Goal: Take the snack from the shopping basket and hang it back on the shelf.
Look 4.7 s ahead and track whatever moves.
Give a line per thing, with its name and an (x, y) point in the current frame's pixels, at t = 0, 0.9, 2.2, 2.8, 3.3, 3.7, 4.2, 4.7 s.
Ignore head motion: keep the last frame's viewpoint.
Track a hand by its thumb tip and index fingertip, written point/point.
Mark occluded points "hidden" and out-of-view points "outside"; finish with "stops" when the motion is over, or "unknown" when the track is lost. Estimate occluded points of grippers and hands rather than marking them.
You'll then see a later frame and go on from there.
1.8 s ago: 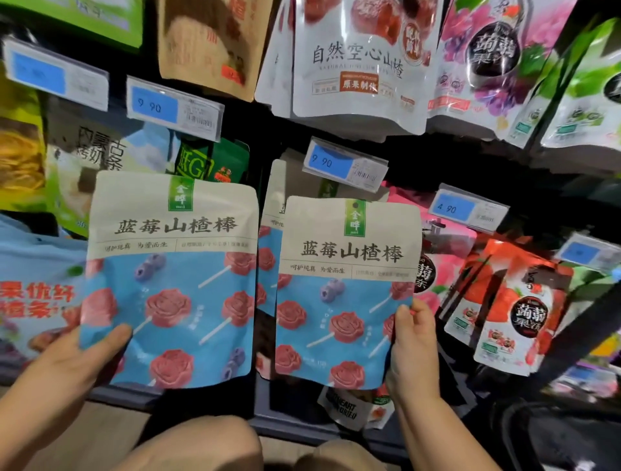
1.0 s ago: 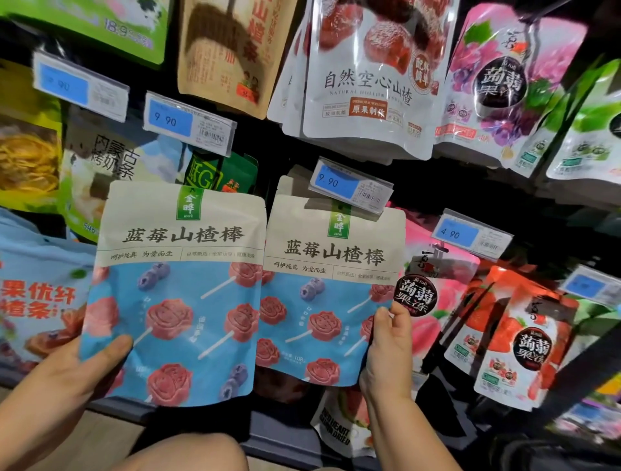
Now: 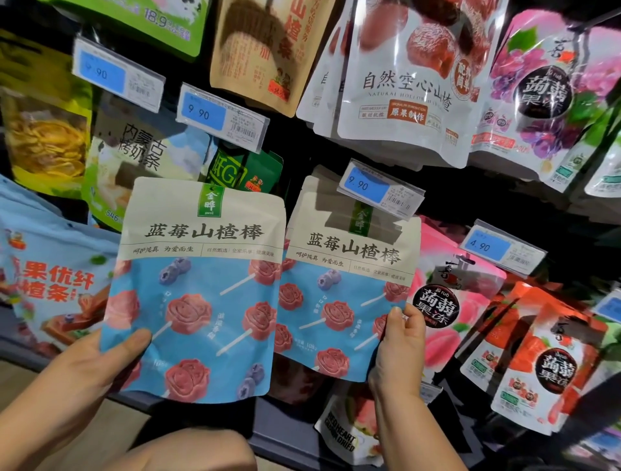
blue and cream hawthorn lollipop pouch: (343, 284) (380, 283) hidden hidden hidden hidden hidden hidden
blue and cream hawthorn lollipop pouch: (194, 289) (271, 301) (348, 292) (340, 286) (333, 280) (331, 270) (330, 267) (330, 263)
left hand: (158, 323)/(164, 329) (245, 327)/(228, 352) (306, 327)/(309, 318) (306, 313)/(308, 308) (307, 300)/(296, 294) (306, 283)/(300, 279) (308, 281)/(300, 280) (323, 292)/(285, 260)
right hand: (395, 307)/(389, 304) (388, 315)/(367, 316) (369, 333)/(388, 301) (360, 316)/(380, 295) (346, 308)/(386, 275) (347, 296)/(379, 262) (346, 295)/(380, 261) (368, 328)/(384, 302)

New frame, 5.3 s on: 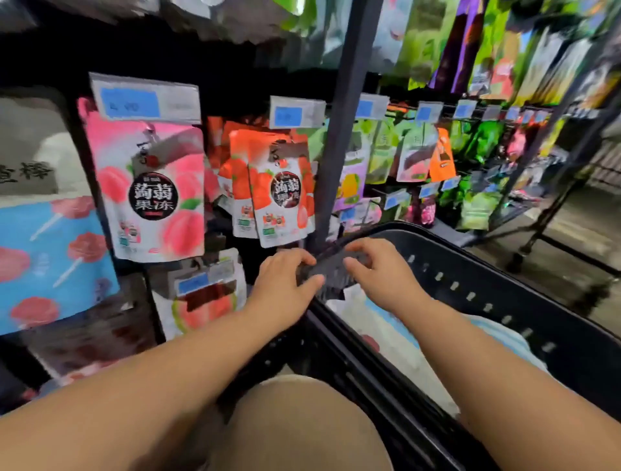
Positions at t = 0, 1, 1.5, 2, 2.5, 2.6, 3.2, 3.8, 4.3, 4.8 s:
blue and cream hawthorn lollipop pouch: (441, 374) (494, 403) (455, 346) (417, 338) (411, 336) (411, 336) (411, 298) (472, 258) (442, 253) (364, 224)
blue and cream hawthorn lollipop pouch: hidden hidden (508, 377) (508, 377) (508, 377) (508, 377) (508, 377) hidden hidden (489, 388)
left hand: (320, 274)/(312, 260) (370, 309)/(350, 317) (372, 306)/(349, 315) (373, 306)/(350, 317) (373, 305)/(347, 317) (372, 306)/(347, 318) (371, 306)/(347, 319) (394, 321)/(359, 309) (407, 294)/(410, 290) (338, 261)/(334, 263)
right hand: (344, 258)/(343, 249) (498, 339)/(515, 345) (513, 318)/(521, 329) (419, 366)/(414, 320) (401, 390)/(405, 317) (401, 386)/(401, 320) (421, 342)/(411, 324) (527, 266)/(517, 270) (492, 259)/(486, 258) (498, 340)/(509, 326)

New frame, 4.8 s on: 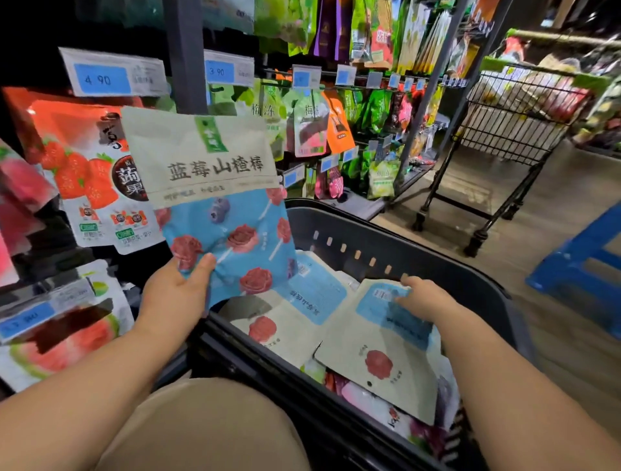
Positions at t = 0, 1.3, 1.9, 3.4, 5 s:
blue and cream hawthorn lollipop pouch: (215, 206) (219, 216) (182, 211) (131, 187) hidden
blue and cream hawthorn lollipop pouch: (386, 345) (317, 302) (316, 299) (343, 233) outside
left hand: (208, 254)/(209, 257) (208, 259)/(207, 265) (186, 256)/(189, 257) (130, 238)/(145, 265) unknown
right hand: (392, 297)/(401, 282) (328, 345)/(329, 285) (326, 334)/(323, 283) (377, 240)/(368, 245) outside

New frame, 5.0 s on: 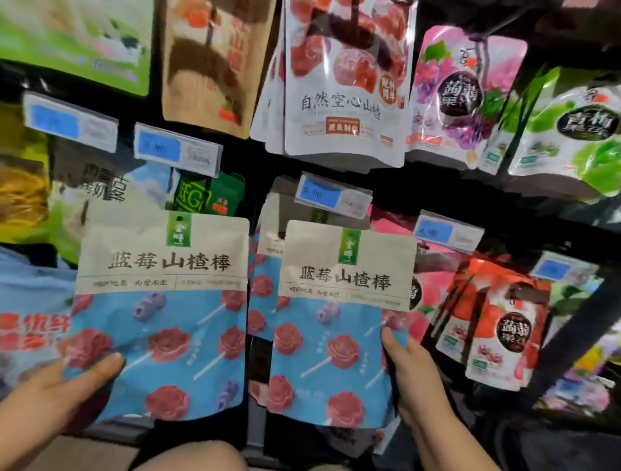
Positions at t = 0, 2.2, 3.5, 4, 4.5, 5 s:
blue and cream hawthorn lollipop pouch: hidden (163, 318) (237, 336) (255, 335) (253, 329) (266, 324)
blue and cream hawthorn lollipop pouch: (340, 322) (319, 291) (341, 281) (352, 279) (346, 275) (350, 268)
right hand: (377, 327)/(366, 324) (351, 302)/(342, 297) (351, 299)/(340, 294) (357, 291)/(339, 288) (356, 288)/(337, 289) (364, 291)/(374, 292)

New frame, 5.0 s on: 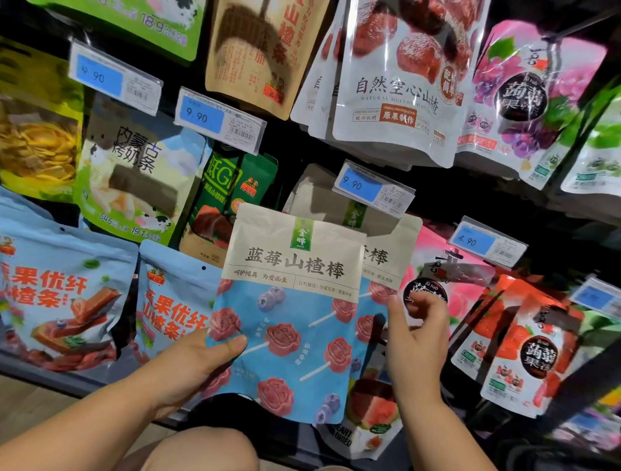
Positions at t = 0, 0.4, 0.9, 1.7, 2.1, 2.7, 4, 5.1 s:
blue and cream hawthorn lollipop pouch: (286, 313) (322, 311) (339, 293) (340, 286) (336, 290) (337, 295) (339, 288) (333, 287)
left hand: (253, 340)/(264, 333) (288, 337)/(291, 326) (297, 311)/(305, 309) (294, 288)/(305, 298) (289, 288)/(304, 300) (295, 252)/(303, 259) (295, 238)/(306, 251) (292, 237)/(304, 251)
right hand: (394, 292)/(403, 295) (368, 299)/(374, 291) (390, 289)/(383, 292) (391, 276)/(383, 283) (390, 276)/(379, 271) (390, 284)/(379, 276) (406, 226)/(395, 238) (406, 214)/(394, 240)

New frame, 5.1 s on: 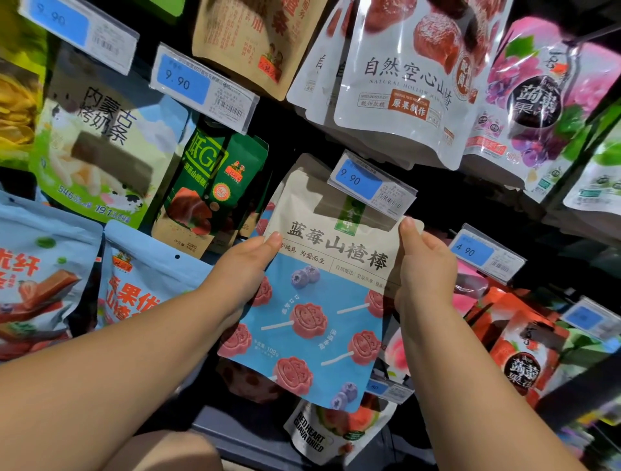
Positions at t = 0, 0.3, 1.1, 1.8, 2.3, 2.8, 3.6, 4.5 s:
blue and cream hawthorn lollipop pouch: (318, 288) (319, 286) (311, 277) (311, 265) (307, 258) (307, 258) hidden hidden
left hand: (279, 231)/(290, 247) (279, 229)/(289, 245) (282, 214)/(286, 224) (280, 209)/(283, 232) (307, 258)/(276, 230) outside outside outside
right hand: (404, 216)/(389, 243) (399, 229)/(386, 252) (379, 232)/(376, 235) (367, 232)/(369, 241) (376, 294)/(391, 286) outside outside outside

